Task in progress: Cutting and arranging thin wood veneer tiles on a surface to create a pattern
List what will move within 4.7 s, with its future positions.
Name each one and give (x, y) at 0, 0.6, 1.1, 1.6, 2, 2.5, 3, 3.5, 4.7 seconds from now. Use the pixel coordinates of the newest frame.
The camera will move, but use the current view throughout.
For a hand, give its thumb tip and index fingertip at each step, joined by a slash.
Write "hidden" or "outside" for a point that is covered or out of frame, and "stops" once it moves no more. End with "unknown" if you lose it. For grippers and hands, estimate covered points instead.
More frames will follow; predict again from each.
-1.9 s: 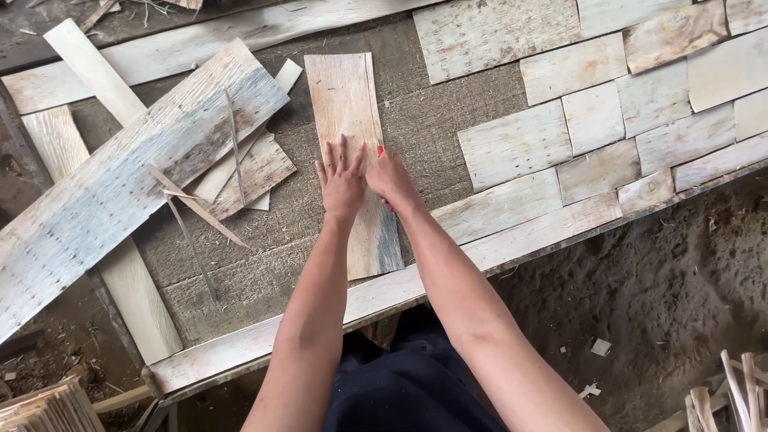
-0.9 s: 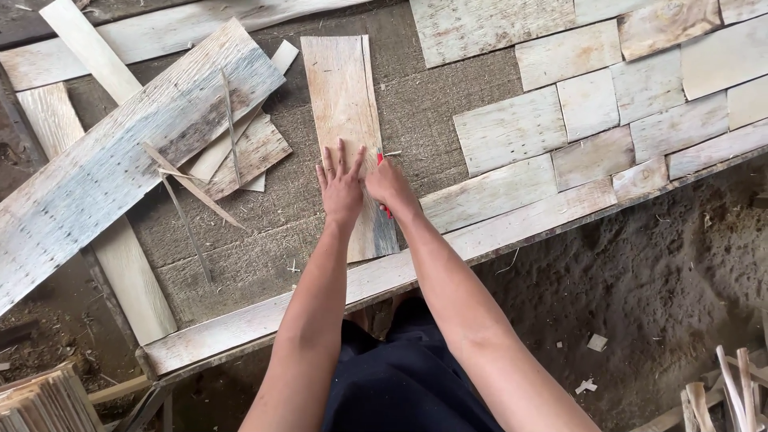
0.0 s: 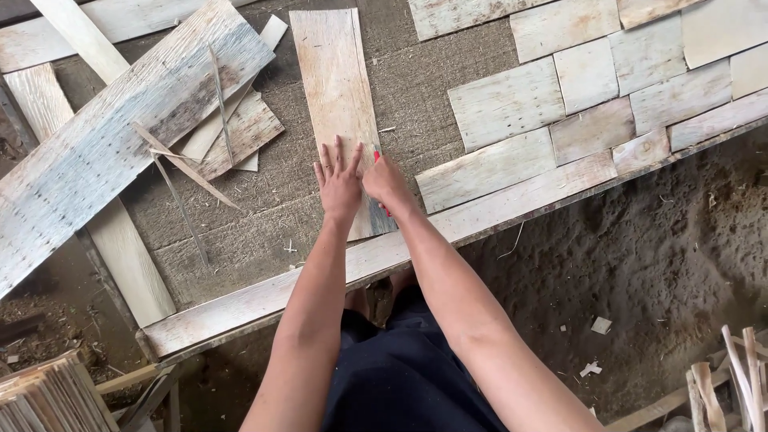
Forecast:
red utility knife: (379, 172) (381, 178) (385, 202) (386, 208) (388, 222) (389, 215) (390, 211) (388, 198) (391, 217)
tan veneer sheet with blue-grey corner: (341, 122) (341, 122) (341, 122) (341, 122) (341, 122) (341, 122) (336, 106) (342, 100) (345, 106)
left hand: (360, 178)/(361, 145) (363, 192)/(364, 161) (368, 196)/(365, 165) (365, 212)/(368, 181) (370, 216)/(367, 183) (371, 233)/(364, 185) (370, 230)/(362, 179) (373, 214)/(369, 175) (377, 212)/(368, 173)
right hand: (370, 173)/(380, 168) (370, 182)/(378, 179) (371, 202)/(381, 201) (375, 212)/(382, 210) (377, 225)/(383, 223) (376, 215)/(383, 216) (378, 211)/(386, 212) (378, 198)/(385, 197) (385, 224)/(390, 223)

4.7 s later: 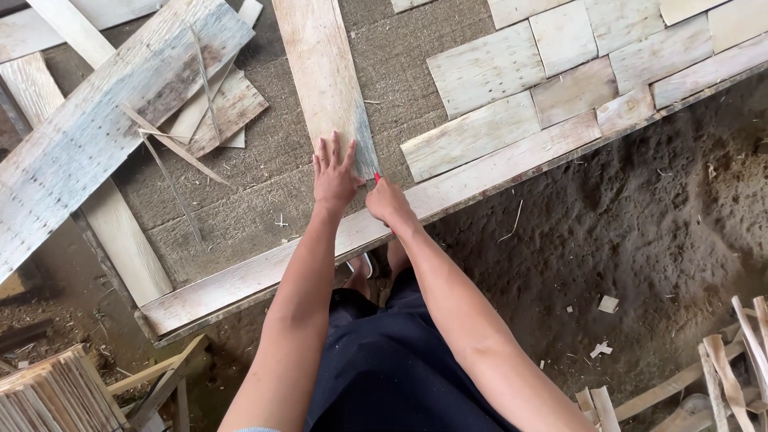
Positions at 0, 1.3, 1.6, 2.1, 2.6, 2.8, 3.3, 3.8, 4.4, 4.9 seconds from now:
red utility knife: (380, 187) (386, 168) (391, 170) (411, 172) (410, 157) (417, 155) (416, 106) (414, 90) (398, 100) (352, 42)
tan veneer sheet with blue-grey corner: (326, 77) (326, 79) (331, 87) (369, 92) (368, 75) (346, 100) (348, 61) (339, 69) (336, 89) (329, 82)
left hand: (366, 182)/(355, 143) (337, 171)/(313, 156) (334, 153)/(317, 152) (353, 197)/(335, 169) (360, 197)/(345, 167) (351, 159)/(330, 133) (378, 108)/(351, 90) (356, 83)/(331, 78) (335, 104)/(303, 91) (348, 130)/(328, 89)
right hand: (374, 193)/(381, 194) (369, 173)/(376, 170) (369, 176)/(377, 166) (390, 166)/(398, 169) (395, 162)/(397, 164) (395, 166)/(408, 161) (397, 118)/(407, 116) (387, 98)/(392, 94) (379, 109)/(382, 105) (351, 57)/(357, 59)

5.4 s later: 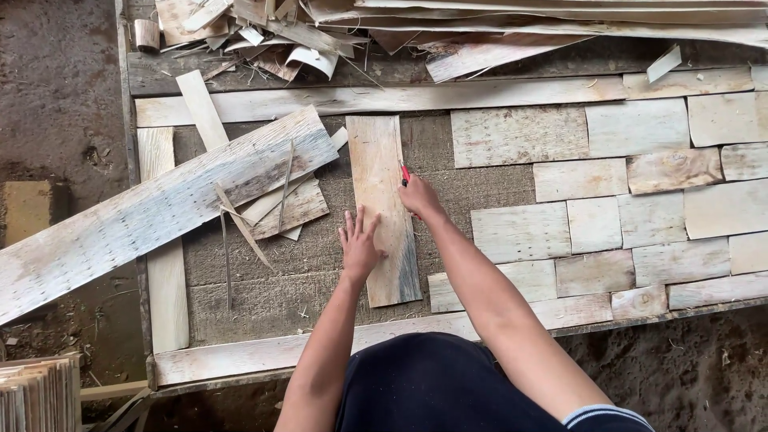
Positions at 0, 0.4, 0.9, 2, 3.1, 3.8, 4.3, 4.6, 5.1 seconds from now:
red utility knife: (407, 179) (407, 186) (409, 225) (434, 272) (429, 262) (410, 234) (405, 227) (404, 231) (405, 243)
tan veneer sheet with blue-grey corner: (383, 209) (383, 209) (383, 209) (379, 210) (379, 196) (365, 204) stops
left hand: (385, 256)/(379, 218) (389, 260)/(381, 218) (388, 258)/(379, 216) (389, 260)/(379, 217) (369, 241)/(360, 232) (382, 267)/(372, 233) (382, 268)/(372, 233) (382, 268)/(371, 234) (388, 270)/(368, 229)
right hand: (399, 192)/(405, 193) (399, 197)/(405, 198) (403, 233)/(408, 234) (419, 280)/(427, 279) (412, 265)/(419, 265) (401, 246)/(409, 250) (396, 241)/(406, 240) (394, 247)/(405, 245) (397, 259)/(408, 258)

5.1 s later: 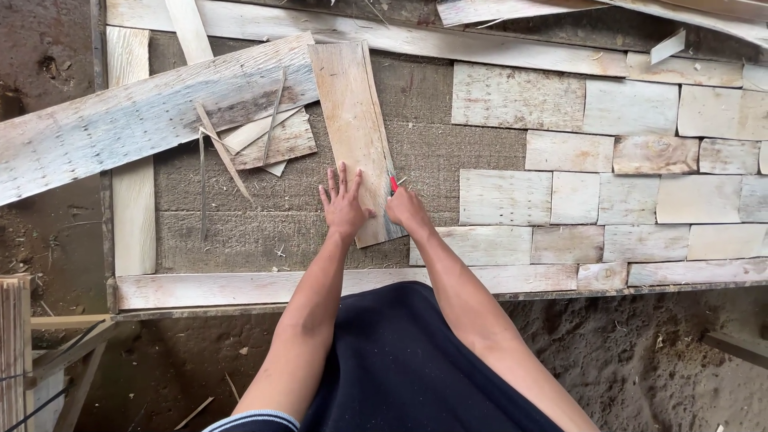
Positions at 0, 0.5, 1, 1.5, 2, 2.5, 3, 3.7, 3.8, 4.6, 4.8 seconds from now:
red utility knife: (395, 188) (401, 222) (408, 249) (424, 213) (413, 198) (397, 214) (370, 223) (394, 255) (392, 253) (399, 232) (395, 230)
long thin veneer strip: hidden hidden hidden hidden (391, 151) (395, 144) (307, 128) (223, 109) stops
left hand: (375, 214)/(359, 170) (374, 215)/(360, 171) (374, 213)/(360, 171) (360, 232)/(353, 212) (288, 303)/(287, 294) (336, 250)/(339, 241) (307, 232)/(305, 215) (355, 226)/(350, 215) (355, 228)/(350, 216) stops
right hand: (385, 203)/(395, 205) (394, 235)/(403, 236) (404, 261)/(410, 265) (413, 228)/(419, 228) (404, 215)/(409, 211) (379, 231)/(387, 225) (357, 227)/(358, 235) (376, 254)/(384, 252) (375, 251)/(381, 249) (383, 241)/(397, 232) (380, 241)/(391, 232)

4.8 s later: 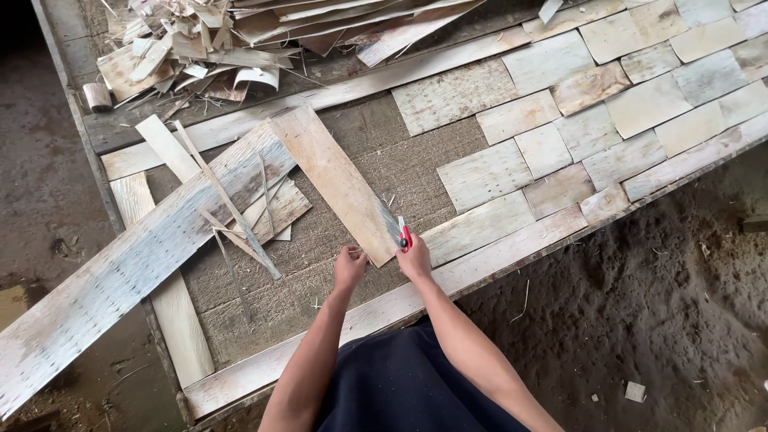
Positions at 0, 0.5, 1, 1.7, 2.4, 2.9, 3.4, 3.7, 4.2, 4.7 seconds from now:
red utility knife: (404, 238) (398, 256) (421, 229) (388, 223) (389, 210) (381, 236) (398, 210) (386, 231) (398, 200) (402, 213)
tan veneer sheet with blue-grey corner: (336, 185) (347, 190) (362, 178) (334, 204) (319, 238) (345, 296) (354, 314) (351, 307) (355, 310) (348, 301)
left hand: (367, 256)/(358, 249) (352, 244)/(346, 250) (358, 253)/(349, 243) (320, 186)/(297, 169) (312, 170)/(312, 153) (334, 233)/(338, 219) (352, 246)/(358, 234) (343, 243)/(348, 230) (350, 245)/(356, 233) (335, 235)/(326, 225)
right hand: (396, 253)/(402, 242) (382, 259)/(389, 258) (401, 232)/(407, 231) (361, 236)/(371, 231) (389, 208)/(376, 208) (365, 237)/(386, 245) (381, 211)/(400, 224) (371, 234)/(391, 243) (382, 199)/(401, 214) (387, 186)/(384, 211)

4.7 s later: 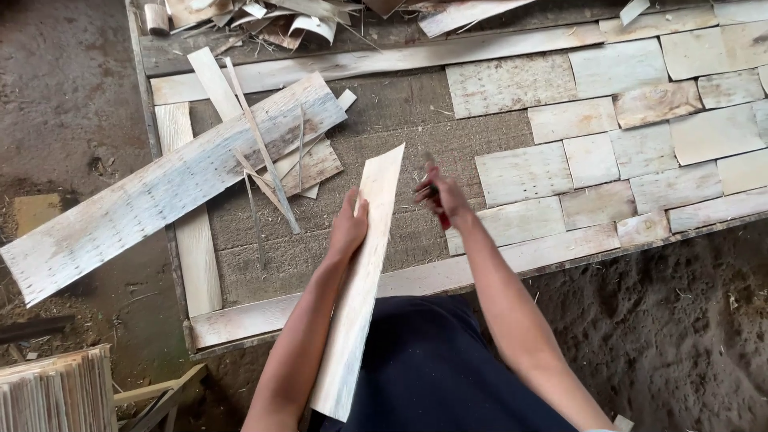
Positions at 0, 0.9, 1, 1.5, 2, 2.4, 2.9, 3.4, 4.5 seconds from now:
red utility knife: (436, 194) (418, 209) (426, 205) (442, 181) (431, 195) (418, 200) (412, 200) (431, 191) (420, 180)
tan veneer sheet with blue-grey corner: (362, 271) (364, 281) (369, 268) (374, 171) (377, 175) (384, 191) (399, 186) (395, 166) (398, 156)
left hand: (365, 203)/(358, 191) (386, 179)/(391, 166) (385, 182)/(387, 167) (354, 187)/(349, 172) (370, 193)/(342, 168) (372, 184)/(357, 177) (394, 237)/(395, 201) (401, 230)/(398, 194) (369, 224)/(374, 225)
right hand: (426, 165)/(418, 189) (400, 211)/(400, 208) (406, 204)/(407, 201) (420, 167)/(418, 167) (409, 187)/(409, 196) (400, 198)/(409, 217) (389, 209)/(404, 218) (410, 191)/(415, 186) (399, 177)/(401, 182)

